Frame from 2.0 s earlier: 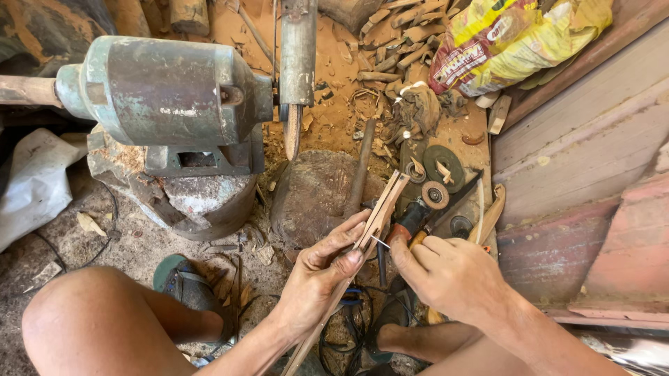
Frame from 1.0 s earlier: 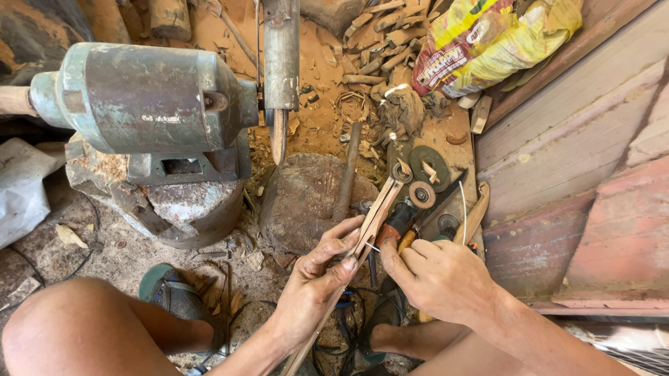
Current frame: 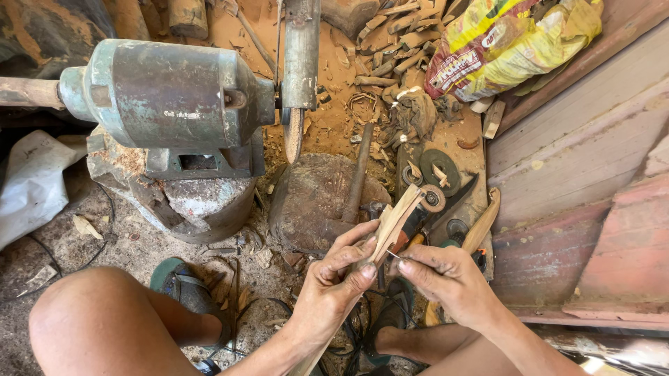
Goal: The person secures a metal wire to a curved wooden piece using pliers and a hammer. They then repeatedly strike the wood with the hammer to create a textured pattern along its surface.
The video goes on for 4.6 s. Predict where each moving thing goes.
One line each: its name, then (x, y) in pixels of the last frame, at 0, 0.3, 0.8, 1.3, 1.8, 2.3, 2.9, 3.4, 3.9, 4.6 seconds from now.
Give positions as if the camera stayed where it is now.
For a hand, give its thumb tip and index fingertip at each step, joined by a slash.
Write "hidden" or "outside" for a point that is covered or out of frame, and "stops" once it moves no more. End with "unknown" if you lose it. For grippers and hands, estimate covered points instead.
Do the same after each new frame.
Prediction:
curved wooden sheath: (348, 296) (350, 296) (348, 297) (330, 168) (395, 196) (379, 208) (368, 209) (367, 183) (341, 208) (317, 221)
bent metal wire: (402, 261) (404, 262) (417, 309) (417, 90) (472, 73) (423, 89) (407, 87) (385, 119) (359, 156) (322, 261)
left hand: (373, 270)/(383, 248) (370, 268)/(383, 248) (371, 269)/(383, 254) (345, 117)/(322, 87) (415, 76)/(405, 83) (376, 96)/(374, 107) (360, 98)/(362, 111) (374, 148)/(369, 151) (326, 207)/(350, 221) (313, 226)/(309, 190)
right hand: (406, 267)/(392, 273) (408, 263)/(395, 273) (410, 265)/(398, 280) (453, 198)/(444, 173) (414, 321)/(380, 297) (422, 331)/(385, 316) (413, 320)/(383, 312) (371, 272)/(379, 227) (380, 232)/(372, 215) (388, 226)/(392, 222)

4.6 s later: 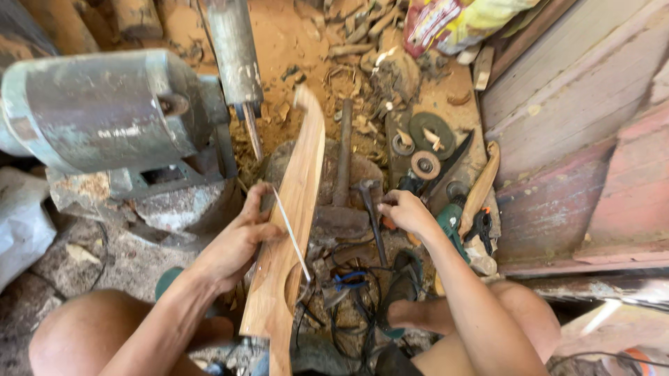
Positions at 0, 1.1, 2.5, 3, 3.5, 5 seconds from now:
curved wooden sheath: (291, 225) (312, 204) (302, 213) (300, 209) (306, 203) (302, 221)
bent metal wire: (303, 266) (248, 275) (334, 243) (323, 230) (309, 235) (340, 223)
blue-handled pliers: (348, 280) (348, 280) (348, 280) (340, 281) (355, 249) (330, 272)
left hand: (285, 233)/(279, 191) (309, 203)/(313, 202) (311, 215)/(287, 200) (306, 207)/(288, 195) (304, 204)/(300, 191) (301, 219)/(301, 209)
right hand: (379, 208)/(384, 202) (367, 235)/(379, 231) (366, 294)/(359, 281) (345, 301)/(346, 280) (359, 275)/(364, 259) (347, 290)/(351, 275)

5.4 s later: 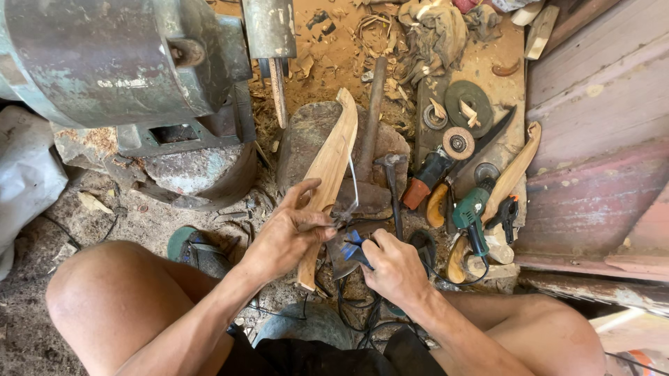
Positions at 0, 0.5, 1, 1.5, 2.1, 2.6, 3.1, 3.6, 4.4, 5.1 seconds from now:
curved wooden sheath: (325, 184) (326, 187) (356, 215) (341, 219) (312, 241) (312, 243) (312, 227) (346, 238) (338, 233) (361, 190)
bent metal wire: (355, 198) (332, 196) (313, 192) (266, 135) (166, 74) (187, 68) (312, 139) (384, 180) (376, 135) (362, 146)
blue-handled pliers: (355, 245) (346, 260) hidden hidden hidden hidden hidden (357, 258) stops
left hand: (332, 236)/(334, 229) (326, 245)/(329, 245) (314, 247)/(324, 240) (255, 207)/(266, 157) (227, 161)/(238, 154) (234, 158)/(242, 163) (323, 219)/(337, 212) (365, 225)/(379, 225) (340, 288)/(346, 272) (344, 241)/(337, 221)
right hand: (366, 265)/(369, 251) (344, 259)/(349, 262) (357, 240)/(358, 221) (350, 281)/(338, 241) (334, 293)/(324, 255) (333, 299)/(324, 256) (329, 290)/(320, 259) (406, 163)/(381, 157) (387, 170)/(385, 170) (393, 119)/(396, 119)

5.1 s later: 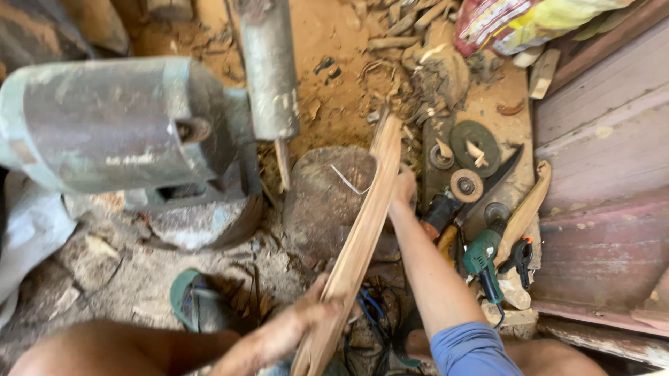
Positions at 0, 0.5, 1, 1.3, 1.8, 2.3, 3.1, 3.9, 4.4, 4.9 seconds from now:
curved wooden sheath: (355, 251) (295, 255) (291, 273) (303, 285) (310, 293) (262, 362) (254, 369) (256, 368) (277, 344) (292, 335)
bent metal wire: (358, 191) (398, 181) (311, 333) (314, 363) outside outside (318, 297) (317, 302) (427, 287) (374, 347)
left hand: (337, 309)/(331, 281) (261, 261)/(309, 249) (267, 255)/(313, 254) (296, 261)/(336, 262) (273, 290)/(317, 248) (293, 281)/(305, 240) (297, 283)/(311, 249) (296, 285)/(311, 252) (311, 284)/(313, 273) (323, 297)/(320, 273)
right hand: (388, 166)/(392, 165) (407, 202)/(404, 198) (330, 350)/(321, 332) (313, 368)/(308, 350) (333, 318)/(339, 280) (346, 308)/(339, 289) (327, 312)/(328, 296) (328, 318)/(321, 300) (353, 310)/(337, 292) (370, 327)/(346, 323)

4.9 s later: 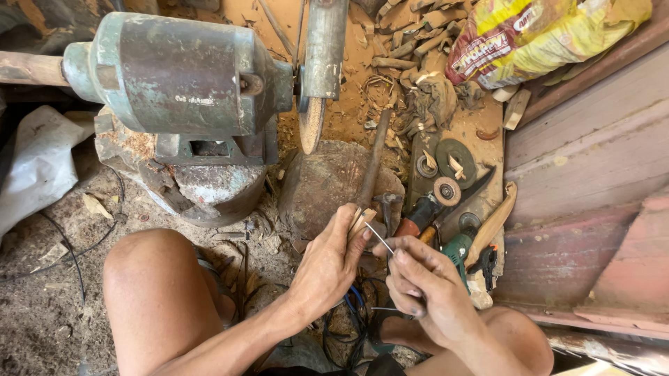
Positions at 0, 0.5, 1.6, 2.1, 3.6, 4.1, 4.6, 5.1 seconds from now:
curved wooden sheath: (334, 261) (338, 257) (339, 244) (335, 243) (335, 248) (340, 254) (342, 258) (334, 269)
bent metal wire: (402, 272) (449, 253) (397, 288) (373, 252) (417, 261) (389, 288) (398, 337) (411, 301)
left hand: (364, 231)/(361, 216) (357, 237)/(365, 228) (352, 241)/(360, 224) (345, 242)/(351, 222) (343, 248)/(348, 229) (353, 255)/(363, 238) (375, 272)/(376, 240) (372, 278)/(371, 260)
right hand: (401, 254)/(380, 254) (395, 273)/(387, 241) (382, 271)/(379, 273) (375, 265)/(373, 275) (373, 271)/(384, 263) (386, 271)/(376, 288) (420, 294)/(404, 314) (413, 300)/(403, 295)

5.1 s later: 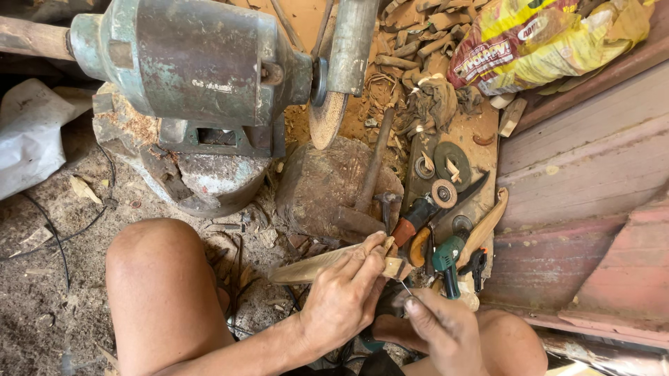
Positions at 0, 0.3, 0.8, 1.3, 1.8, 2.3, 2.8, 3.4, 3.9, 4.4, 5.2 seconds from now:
curved wooden sheath: (340, 265) (347, 272) (342, 258) (333, 269) (333, 279) (348, 245) (403, 242) (395, 158) (401, 139) (385, 148) (419, 146)
bent metal wire: (413, 298) (403, 325) (401, 343) (390, 326) (403, 338) (382, 317) (358, 329) (415, 235) (425, 229) (410, 218) (423, 232)
blue-handled pliers: (349, 283) (349, 283) (349, 283) (349, 283) (349, 283) (349, 283) (349, 283) (349, 283) (349, 270) (404, 261) (438, 274)
left hand: (377, 275)/(378, 257) (382, 280)/(380, 256) (375, 304)/(382, 283) (376, 294)/(375, 277) (375, 290)/(372, 272) (366, 238)/(367, 226) (350, 209)/(357, 229) (364, 164)/(398, 177) (367, 157)/(400, 171) (359, 155)/(390, 165) (378, 157)/(413, 170)
right hand: (416, 297)/(405, 292) (403, 308)/(386, 313) (396, 313)/(416, 276) (406, 315)/(395, 322) (408, 300)/(407, 326) (357, 288)/(377, 243) (406, 257)/(385, 219) (346, 294)/(354, 280) (342, 296)/(351, 268) (381, 285)/(388, 277) (425, 300)/(407, 318)

